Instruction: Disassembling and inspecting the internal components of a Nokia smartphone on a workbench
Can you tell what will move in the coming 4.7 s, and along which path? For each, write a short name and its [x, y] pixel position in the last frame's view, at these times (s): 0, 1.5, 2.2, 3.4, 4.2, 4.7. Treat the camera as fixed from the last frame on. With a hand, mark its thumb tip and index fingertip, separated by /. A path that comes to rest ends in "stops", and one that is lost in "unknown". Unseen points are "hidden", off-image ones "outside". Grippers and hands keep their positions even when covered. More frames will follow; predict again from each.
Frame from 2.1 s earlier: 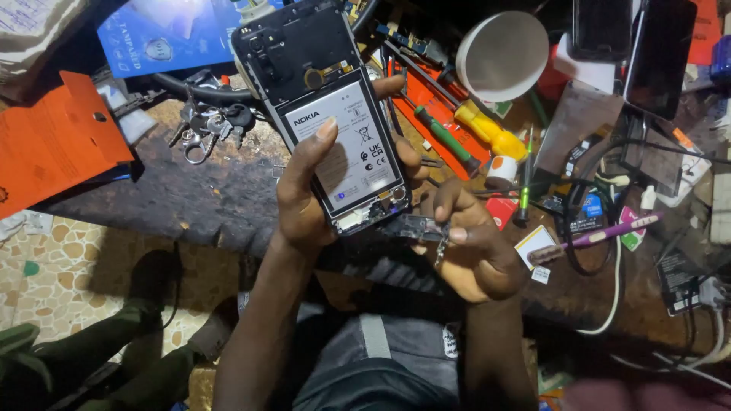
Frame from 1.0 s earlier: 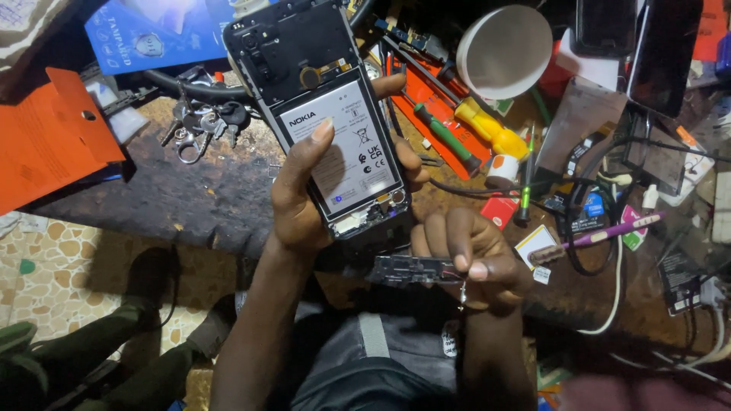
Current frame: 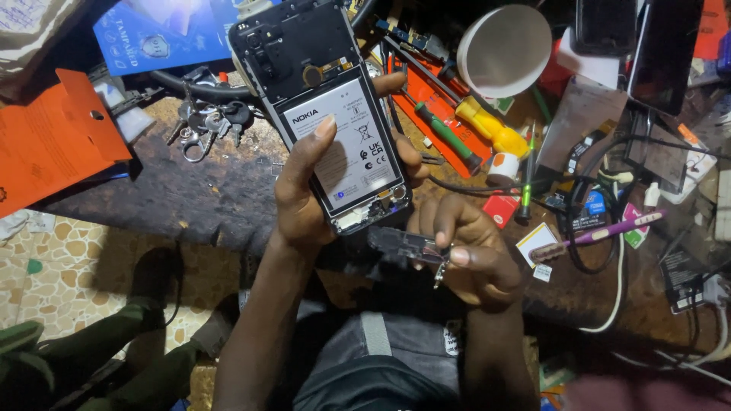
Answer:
opened Nokia smartphone: [321, 116] [320, 118] [321, 120] [316, 120] [304, 115] [297, 111]
small black phone module with wired board: [408, 245] [385, 248] [396, 251] [378, 220] [376, 207] [374, 197]
left hand: [328, 129]/[398, 80] [328, 130]/[396, 81] [329, 132]/[398, 83] [328, 136]/[389, 84] [322, 128]/[375, 71] [309, 134]/[317, 84]
right hand: [453, 253]/[447, 244] [417, 260]/[408, 223] [436, 263]/[425, 229] [420, 222]/[430, 194] [392, 207]/[403, 211] [369, 208]/[376, 201]

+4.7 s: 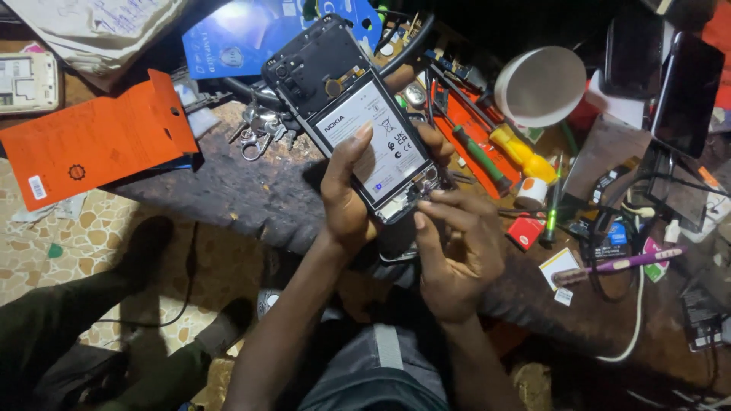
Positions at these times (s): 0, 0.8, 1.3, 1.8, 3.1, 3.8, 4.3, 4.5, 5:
small black phone module with wired board: [424, 200] [421, 205] [432, 201] [449, 212] [431, 200] [422, 211] [419, 212] stops
left hand: [363, 141]/[370, 99] [378, 137]/[412, 81] [380, 139]/[415, 82] [374, 132]/[411, 79] [410, 152]/[418, 142] [424, 173]/[426, 147] [433, 158]/[432, 149] [412, 162]/[412, 151] [412, 180]/[411, 151]
right hand: [418, 209]/[425, 203] [423, 213]/[451, 206] [434, 205]/[463, 205] [459, 218]/[488, 195] [443, 192]/[466, 177] [439, 193]/[457, 173] [436, 193]/[444, 173] [429, 199]/[439, 178] [439, 193]/[439, 177]

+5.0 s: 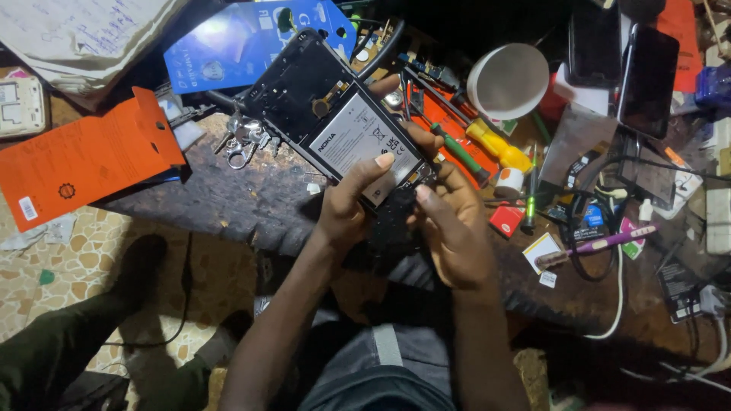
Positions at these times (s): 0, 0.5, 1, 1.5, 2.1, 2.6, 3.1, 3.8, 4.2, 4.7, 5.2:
opened Nokia smartphone: [338, 119] [348, 121] [359, 119] [381, 133] stops
small black phone module with wired board: [399, 209] [403, 212] [416, 204] [430, 219] [427, 220] [425, 220] [424, 220] [421, 225] stops
left hand: [392, 177]/[389, 149] [398, 152]/[399, 146] [417, 168]/[405, 166] [447, 195]/[432, 167] [428, 192]/[420, 161] [437, 188]/[418, 165] [435, 181]/[420, 167] [437, 181]/[426, 154] [448, 178]/[438, 150] [439, 180]/[427, 153] [429, 187]/[423, 153]
right hand: [418, 187]/[418, 172] [419, 195]/[414, 165] [427, 186]/[430, 155] [452, 196]/[455, 170] [450, 192]/[451, 175] [450, 189]/[449, 174] [448, 216]/[448, 183] [446, 206]/[435, 183] [459, 197]/[441, 187] [452, 189]/[439, 175] [452, 198]/[439, 184]

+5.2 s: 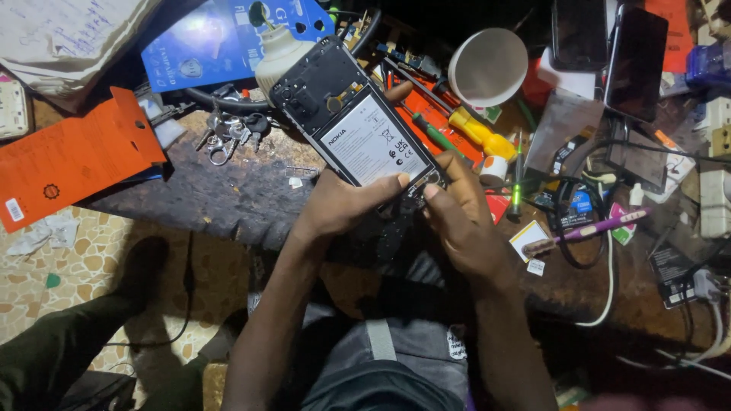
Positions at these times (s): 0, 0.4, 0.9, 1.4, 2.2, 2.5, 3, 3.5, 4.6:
left hand: [404, 178]/[398, 145] [409, 171]/[401, 146] [409, 174]/[404, 139] [414, 168]/[407, 135] [410, 172]/[404, 144] [410, 173]/[402, 143] [420, 173]/[403, 123] [419, 172]/[397, 94] [391, 176]/[387, 131]
right hand: [427, 188]/[416, 175] [427, 190]/[414, 175] [427, 180]/[415, 179] [428, 181]/[415, 173] [426, 177]/[412, 174] [427, 178]/[416, 174] [429, 170]/[416, 163] [431, 176]/[428, 156] [421, 179]/[409, 171]

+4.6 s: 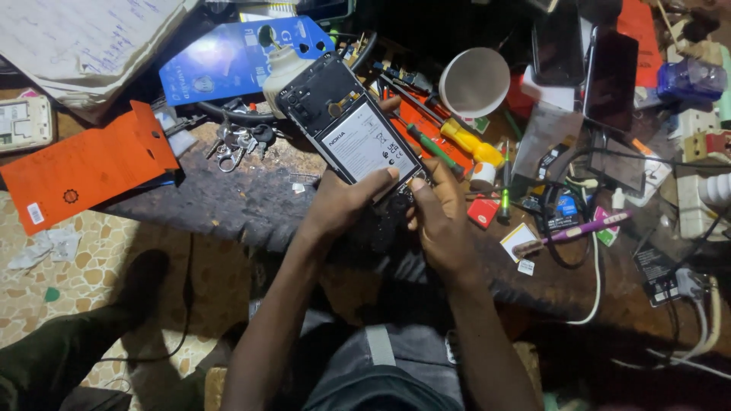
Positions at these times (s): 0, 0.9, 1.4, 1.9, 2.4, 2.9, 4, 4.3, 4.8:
opened Nokia smartphone: [352, 129] [358, 128] [361, 108] [374, 104] [378, 107] [371, 104] [369, 107] [371, 109] [365, 109]
left hand: [388, 179]/[383, 139] [368, 152]/[391, 108] [370, 126]/[371, 96] [403, 149]/[368, 95] [401, 157]/[362, 97] [405, 157]/[360, 93] [308, 130]/[343, 64] [307, 131]/[344, 59] [311, 146]/[329, 85]
right hand: [415, 181]/[404, 175] [404, 177]/[378, 171] [411, 184]/[385, 165] [401, 103]/[370, 109] [403, 114]/[381, 135] [411, 121]/[387, 117] [359, 153]/[374, 88] [395, 99]/[395, 75] [425, 85]/[398, 73]

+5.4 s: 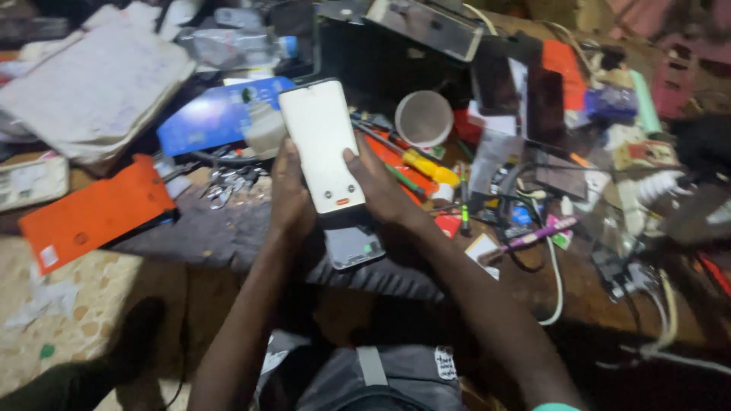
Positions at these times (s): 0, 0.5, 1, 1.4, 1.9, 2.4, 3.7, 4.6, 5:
black smartphone with colorful wallpaper: [545, 107] [545, 107] [545, 107] [546, 109] [607, 61] [506, 158] [517, 149] [544, 110] [544, 107]
left hand: [298, 144]/[314, 122] [281, 142]/[303, 121] [275, 143]/[299, 123] [281, 143]/[303, 130] [280, 142]/[300, 128] [275, 144]/[297, 127] [277, 143]/[291, 123] [278, 139]/[302, 126] [281, 142]/[298, 125]
right hand: [334, 147]/[329, 125] [328, 208]/[331, 144] [389, 161]/[371, 130] [565, 105]/[575, 114] [607, 69]/[635, 36] [538, 151]/[489, 146] [556, 146]/[493, 141] [580, 87]/[538, 84] [551, 106]/[555, 115]

